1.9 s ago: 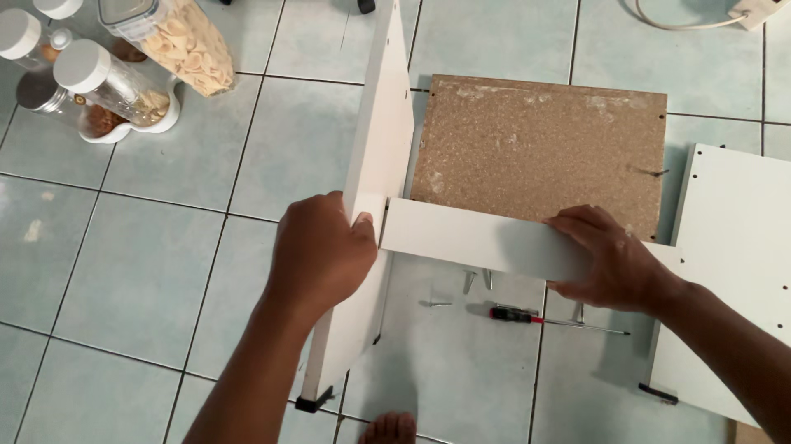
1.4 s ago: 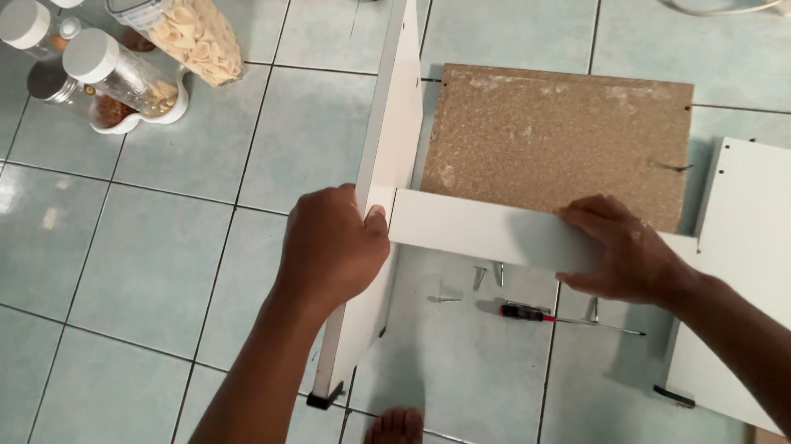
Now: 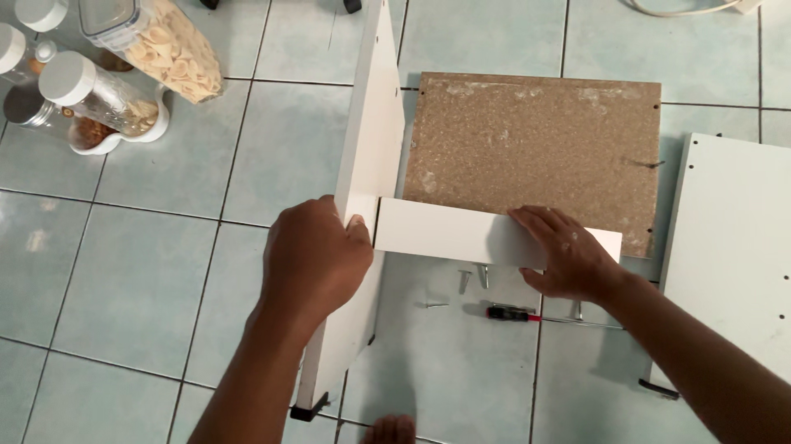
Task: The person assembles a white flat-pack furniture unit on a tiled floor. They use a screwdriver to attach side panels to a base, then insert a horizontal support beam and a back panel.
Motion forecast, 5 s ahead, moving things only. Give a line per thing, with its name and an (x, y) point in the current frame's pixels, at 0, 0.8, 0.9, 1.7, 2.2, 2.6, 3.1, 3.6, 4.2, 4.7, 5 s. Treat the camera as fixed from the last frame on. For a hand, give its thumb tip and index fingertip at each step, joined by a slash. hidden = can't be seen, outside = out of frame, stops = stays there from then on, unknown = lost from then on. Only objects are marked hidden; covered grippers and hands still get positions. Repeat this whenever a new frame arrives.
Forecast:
large white side panel: (365, 203) (350, 202) (351, 195) (347, 204) (346, 217) (338, 228) (350, 238) (331, 295) stops
large white side panel: (732, 265) (732, 265) (732, 265) (779, 294) outside outside outside (786, 327) outside outside outside
narrow white support beam: (497, 238) (495, 256) (495, 256) (495, 256) (495, 256) (495, 256) (495, 256) (495, 256) (497, 272) (514, 288) (513, 287)
left hand: (358, 221)/(347, 232) (355, 220)/(314, 175) (364, 217)/(309, 151) (367, 210)/(291, 132) (346, 210)/(316, 208) (341, 224)/(311, 230) (352, 257)/(321, 239) (413, 243)/(413, 170) (547, 301)/(552, 235) (563, 331)/(565, 266) (559, 329)/(564, 269)
right hand: (522, 271)/(512, 206) (786, 364)/outside (779, 361)/outside outside outside outside outside outside outside outside outside

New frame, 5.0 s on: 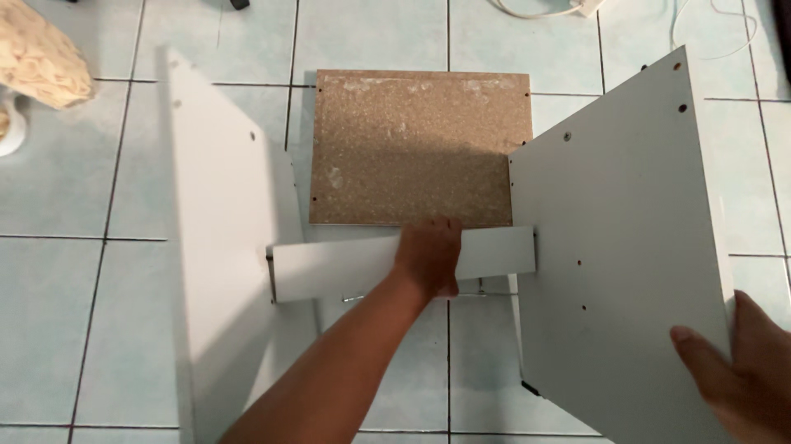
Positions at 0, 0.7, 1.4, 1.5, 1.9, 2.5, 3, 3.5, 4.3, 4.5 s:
large white side panel: (618, 257) (609, 255) (606, 251) (603, 253) (594, 260) (583, 276) (621, 314) (622, 316) (633, 320) (633, 320)
narrow white support beam: (404, 260) (420, 275) (427, 288) (425, 289) (409, 291) (406, 307) (440, 348) (448, 342) (452, 343) (455, 336)
left hand: (446, 290)/(445, 237) (453, 299)/(448, 246) (455, 318)/(455, 266) (453, 316)/(454, 265) (444, 326)/(448, 267) (444, 342)/(448, 291) (469, 380)/(475, 327) (477, 373)/(482, 317) (484, 376)/(486, 321) (492, 375)/(495, 315)
right hand: (675, 329)/(696, 322) (673, 334)/(705, 331) (662, 324)/(693, 322) (659, 330)/(691, 320) (643, 369)/(645, 354) (631, 399)/(636, 359) (672, 435)/(689, 371) (650, 415)/(675, 357) (534, 395)/(509, 296) (540, 377)/(523, 309)

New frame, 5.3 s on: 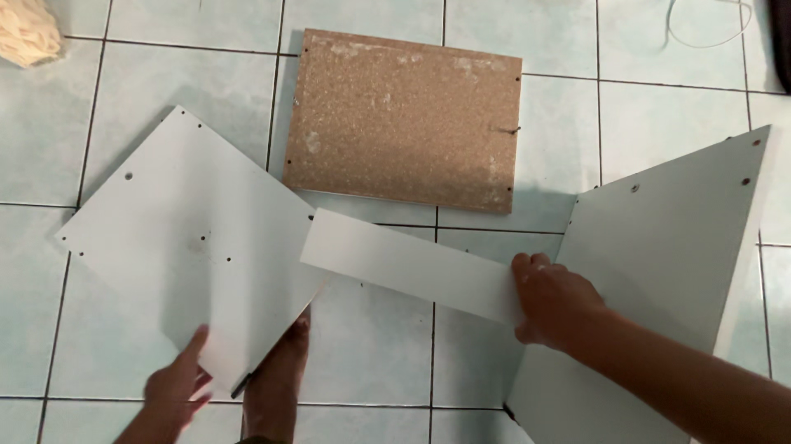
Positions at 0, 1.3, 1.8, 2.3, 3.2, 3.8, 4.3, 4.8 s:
large white side panel: (198, 247) (208, 271) (213, 302) (219, 304) (214, 303) (232, 307) (255, 313) (243, 329)
narrow white support beam: (426, 271) (399, 286) (400, 319) (406, 321) (399, 292) (404, 297) (420, 314) (422, 316)
left hand: (204, 336)/(192, 371) (161, 369)/(150, 345) (183, 412)/(170, 379) (185, 418)/(172, 376) (194, 422)/(184, 385) (222, 440)/(205, 385) outside/(238, 416) (254, 303)/(202, 256)
right hand: (528, 336)/(535, 276) (501, 347)/(501, 284) (504, 351)/(494, 293) (504, 340)/(488, 285) (503, 335)/(497, 271) (509, 340)/(500, 277) (521, 343)/(503, 277) (523, 345)/(507, 284)

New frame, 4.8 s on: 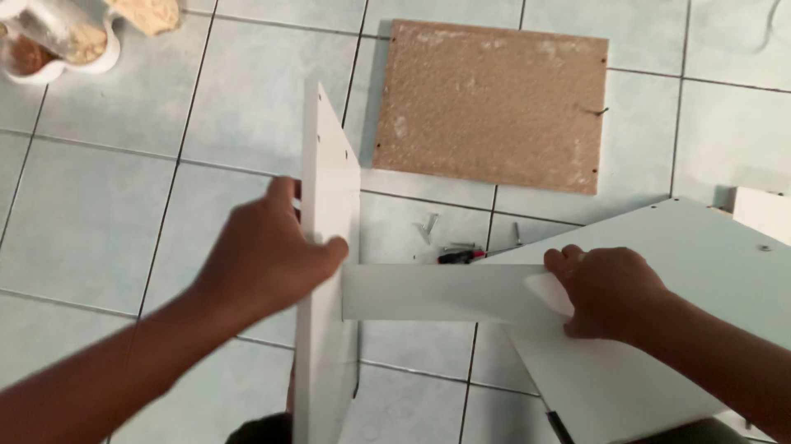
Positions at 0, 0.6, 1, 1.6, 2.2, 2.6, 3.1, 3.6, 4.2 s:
large white side panel: (328, 271) (347, 226) stops
large white side panel: (643, 339) (643, 339) (643, 339) (643, 339) (631, 307) (749, 304) (751, 292) (744, 276) (740, 270)
narrow white support beam: (476, 294) (484, 295) (486, 296) (493, 284) (494, 284) (495, 285) (491, 283) (496, 283) (498, 286)
left hand: (340, 249)/(295, 207) (441, 336)/(455, 260) (463, 329)/(484, 259) (459, 318)/(477, 253) (463, 319)/(479, 255) (463, 318)/(477, 256) (460, 328)/(475, 258) (460, 317)/(479, 262) (460, 319)/(479, 266)
right hand: (577, 330)/(565, 271) (588, 330)/(572, 269) (585, 333)/(572, 272) (652, 346)/(645, 388) (660, 369)/(655, 375) outside (787, 327)/(787, 342) (768, 315)/(768, 332) (767, 302)/(761, 309)

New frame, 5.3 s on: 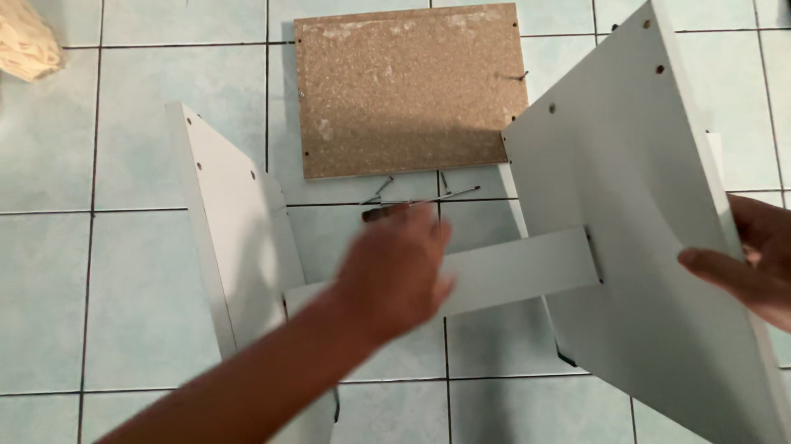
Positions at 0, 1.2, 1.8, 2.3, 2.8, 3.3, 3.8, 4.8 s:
large white side panel: (240, 265) (281, 277) (266, 299) (252, 331) (252, 346) (258, 364) (250, 370) (249, 365)
large white side panel: (633, 228) (654, 258) (627, 247) (612, 247) (618, 265) (609, 349) (609, 349) (629, 294)
narrow white support beam: (447, 284) (447, 284) (447, 284) (447, 284) (447, 284) (444, 304) (448, 288) (437, 314)
left hand: (433, 286)/(428, 231) (278, 281)/(277, 271) (282, 306)/(275, 280) (275, 333)/(241, 288) (278, 327)/(241, 275) (254, 315)/(230, 250) (250, 328)/(230, 253) (253, 349)/(238, 370)
right hand: (678, 261)/(678, 238) (668, 337)/(675, 330) (648, 308)/(665, 302) (614, 291)/(643, 253) (625, 287)/(682, 216) (416, 362)/(381, 284) (421, 325)/(396, 268) (657, 315)/(656, 326)

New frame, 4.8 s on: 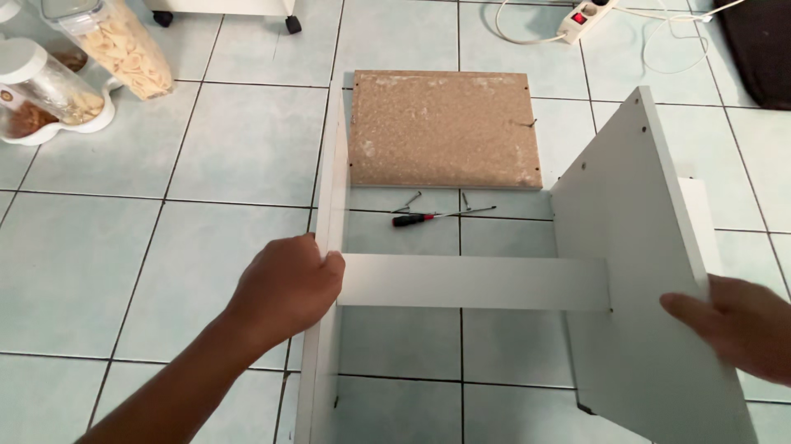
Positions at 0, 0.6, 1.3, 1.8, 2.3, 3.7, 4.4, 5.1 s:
large white side panel: (326, 271) (329, 278) (325, 293) (303, 349) stops
large white side panel: (637, 271) (638, 283) (647, 286) (668, 325) stops
narrow white support beam: (701, 247) (701, 247) (701, 247) (701, 247) (701, 247) (750, 191) (471, 230) (533, 175)
left hand: (332, 258)/(310, 287) (329, 262)/(305, 280) (347, 261)/(299, 217) (343, 262)/(285, 202) (484, 291)/(495, 222) (180, 117)/(313, 145) (248, 207)/(276, 198) (288, 87)/(301, 115)
right hand: (667, 299)/(670, 322) (657, 300)/(663, 319) (665, 293)/(699, 269) (692, 268)/(741, 228) (729, 340)/(757, 335) (631, 377)/(644, 271) (611, 286)/(623, 163) (683, 258)/(739, 129)

